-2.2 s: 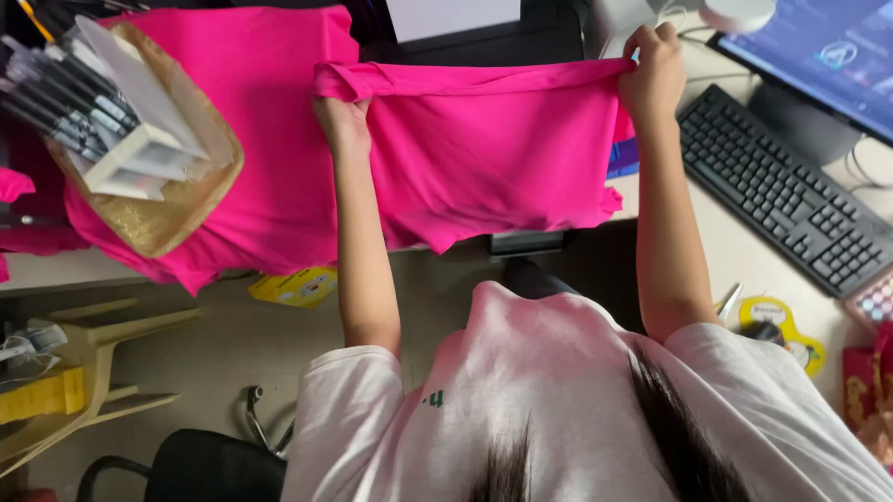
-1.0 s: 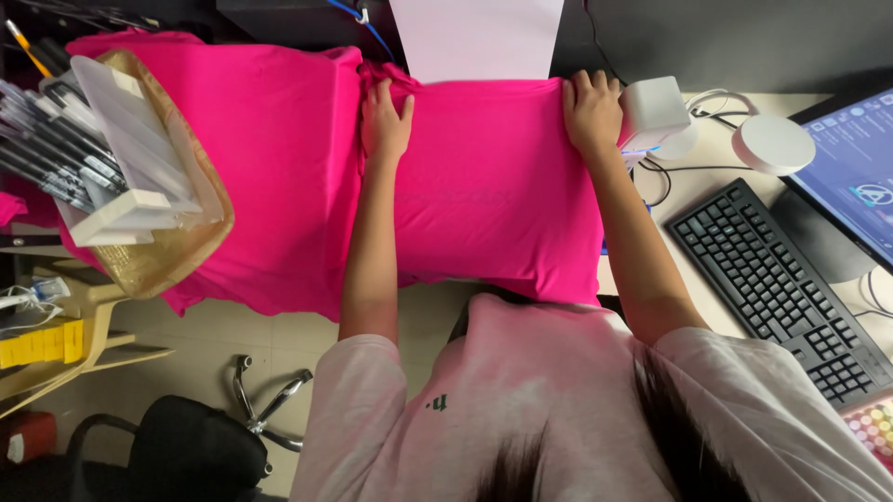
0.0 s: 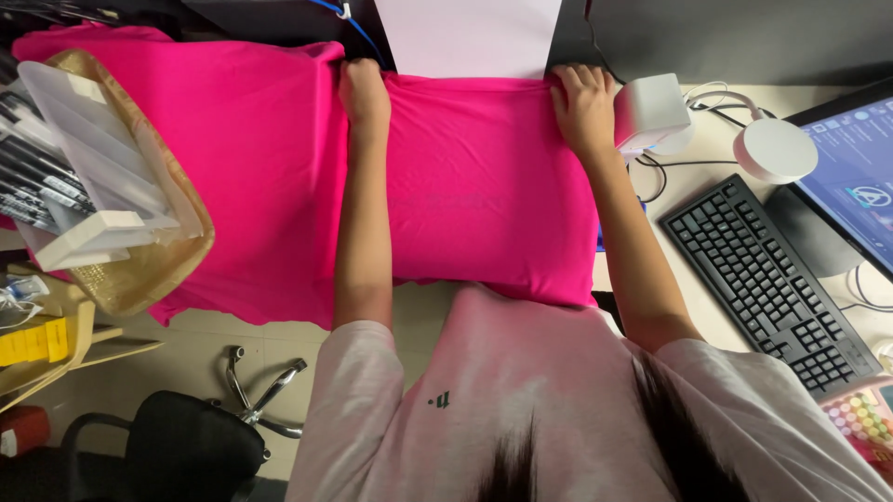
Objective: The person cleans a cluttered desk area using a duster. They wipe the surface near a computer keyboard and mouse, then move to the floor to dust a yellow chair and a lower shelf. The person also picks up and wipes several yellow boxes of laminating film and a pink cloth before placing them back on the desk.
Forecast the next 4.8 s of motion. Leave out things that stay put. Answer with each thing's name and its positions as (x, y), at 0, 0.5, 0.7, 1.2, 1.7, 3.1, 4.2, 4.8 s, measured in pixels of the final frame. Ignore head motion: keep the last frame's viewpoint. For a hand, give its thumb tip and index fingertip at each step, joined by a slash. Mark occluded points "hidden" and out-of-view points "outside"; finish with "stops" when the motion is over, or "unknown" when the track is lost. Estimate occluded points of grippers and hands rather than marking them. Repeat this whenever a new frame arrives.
pink cloth cover: (481, 185) (485, 183) (487, 180) (484, 183) (486, 185) (474, 191) (483, 218) (483, 218)
left hand: (367, 71)/(373, 73) (391, 73)/(387, 74) (384, 68)/(377, 66) (402, 79)/(395, 86) (410, 93)/(394, 78) (422, 231)/(395, 202) (520, 272)/(514, 244) (577, 360)/(586, 334)
right hand: (558, 89)/(556, 74) (556, 80)/(560, 74) (553, 85)/(555, 72) (562, 68)/(562, 68) (554, 91)/(565, 63) (490, 214)/(508, 171) (527, 264)/(541, 250) (593, 383)/(629, 367)

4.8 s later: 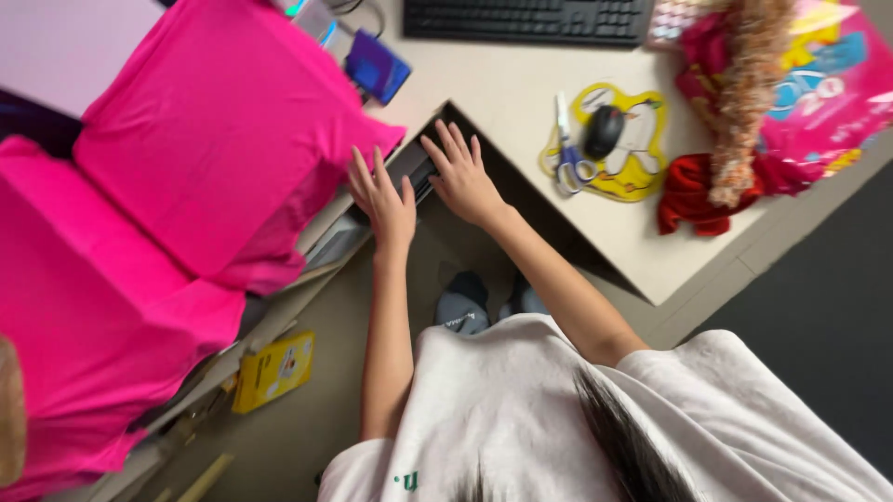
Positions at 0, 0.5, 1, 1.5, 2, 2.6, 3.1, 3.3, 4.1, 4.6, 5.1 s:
left hand: (404, 177)/(370, 145) (569, 192)/(562, 171) (579, 192)/(563, 174) (474, 245)/(451, 228) (355, 421)/(336, 415) (283, 493)/(266, 498) outside outside outside (226, 455)/(207, 438) (416, 349)/(419, 317)
right hand: (431, 180)/(425, 135) (580, 192)/(575, 160) (588, 199)/(577, 177) (477, 255)/(445, 236) (355, 430)/(316, 442) outside outside outside outside (221, 471)/(175, 463) (423, 352)/(425, 317)

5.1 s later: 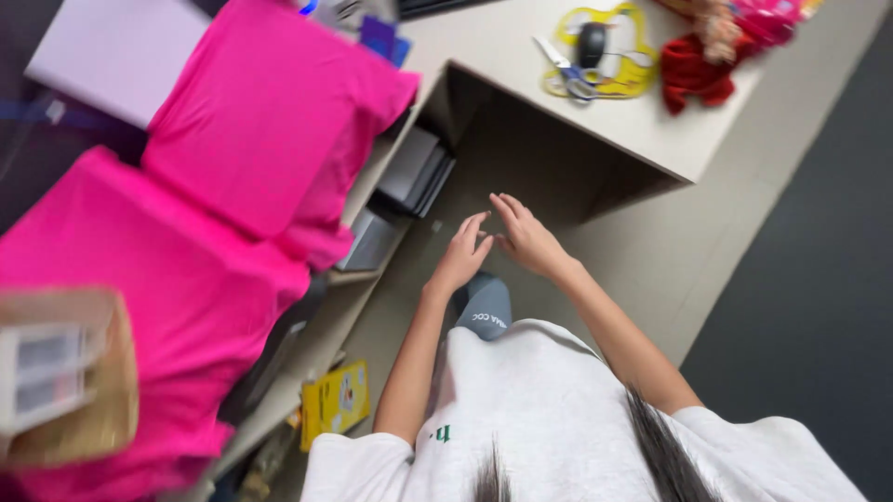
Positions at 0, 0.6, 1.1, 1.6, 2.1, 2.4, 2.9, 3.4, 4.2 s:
orange fluffy duster: (717, 25) outside outside outside outside outside outside outside outside
red cloth: (695, 72) (695, 72) (695, 72) (684, 66) outside outside stops
blue-handled scissors: (568, 72) (568, 72) (568, 72) (568, 72) (568, 72) (568, 72) (554, 49) (570, 54) (508, 66)
black computer mouse: (590, 45) (590, 45) (590, 45) (590, 45) (590, 45) (590, 45) (590, 45) (590, 45) (497, 18)
left hand: (491, 240)/(486, 212) (670, 52)/(672, 39) (671, 66)/(670, 58) (699, 70)/(689, 51) outside outside (584, 54)/(544, 43) (583, 56)/(563, 30) (498, 61)/(492, 54)
right hand: (499, 240)/(493, 197) (711, 34)/outside (731, 17)/(743, 8) (721, 45)/(738, 28) outside outside outside (671, 14)/outside (504, 33)/outside

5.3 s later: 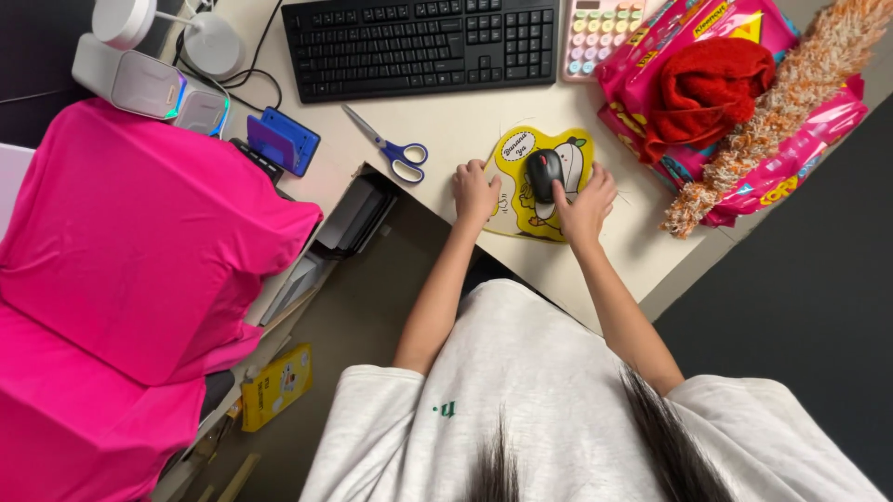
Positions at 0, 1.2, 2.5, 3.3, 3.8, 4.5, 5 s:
orange fluffy duster: (774, 114) (774, 114) (765, 160) (518, 318) (640, 229) (565, 393) (565, 393)
black computer mouse: (544, 174) (488, 35) hidden hidden hidden hidden hidden
yellow banana mouse pad: (537, 184) (482, 43) (460, 92) (460, 92) (460, 92) (460, 92) hidden
left hand: (498, 176)/(480, 163) (433, 69)/(418, 46) (573, 263)/(575, 244) (552, 326)/(536, 315) (583, 344)/(577, 328) (389, 464)/(371, 459) outside
right hand: (555, 183)/(598, 161) (546, 30)/outside (718, 221)/(759, 198) (603, 308)/(580, 298) (679, 265)/(684, 236) (386, 485)/(351, 489) outside

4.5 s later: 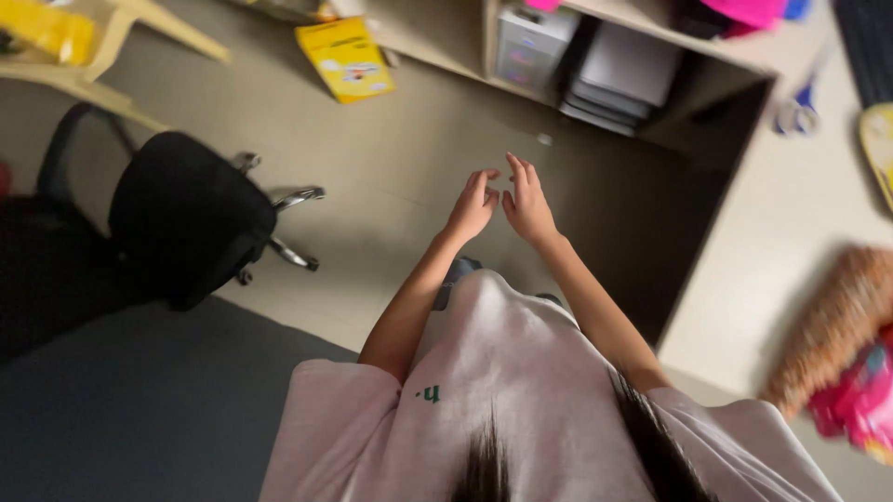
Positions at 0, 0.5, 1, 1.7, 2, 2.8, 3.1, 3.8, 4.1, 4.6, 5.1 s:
yellow laminating film box: (345, 60) (345, 60) (345, 60) (348, 47) (355, 57) (343, 80) (352, 64) (601, 177) (728, 239) (778, 215) (778, 230)
left hand: (494, 195)/(497, 173) (346, 117)/(343, 103) (318, 44)/(311, 35) (331, 48)/(314, 24) (336, 59)/(330, 45) (323, 91)/(324, 66) (328, 71)/(332, 44) (566, 161)/(588, 133) (690, 202)/(702, 173) (789, 159)/(780, 160) (748, 152)/(736, 160)
right hand: (506, 195)/(508, 154) (356, 111)/(335, 74) (338, 34)/(327, 12) (360, 49)/(355, 19) (364, 51)/(360, 36) (361, 71)/(357, 63) (375, 81)/(377, 60) (609, 228)/(639, 204) (747, 275)/(778, 236) (820, 213)/(860, 171) (689, 203)/(758, 187)

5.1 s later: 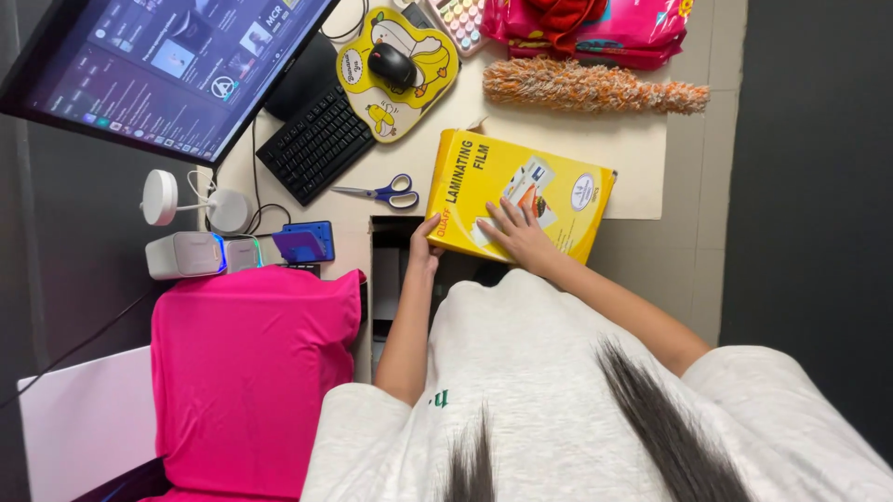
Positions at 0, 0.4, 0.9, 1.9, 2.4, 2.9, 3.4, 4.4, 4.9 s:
yellow laminating film box: (520, 199) (547, 163) (553, 168) (578, 385) hidden hidden hidden hidden hidden
left hand: (437, 216)/(444, 214) (470, 194)/(474, 197) (474, 216)/(480, 215) outside outside outside outside outside outside
right hand: (508, 262)/(479, 221) (554, 231)/(511, 185) (550, 228)/(518, 195) outside outside outside outside outside outside

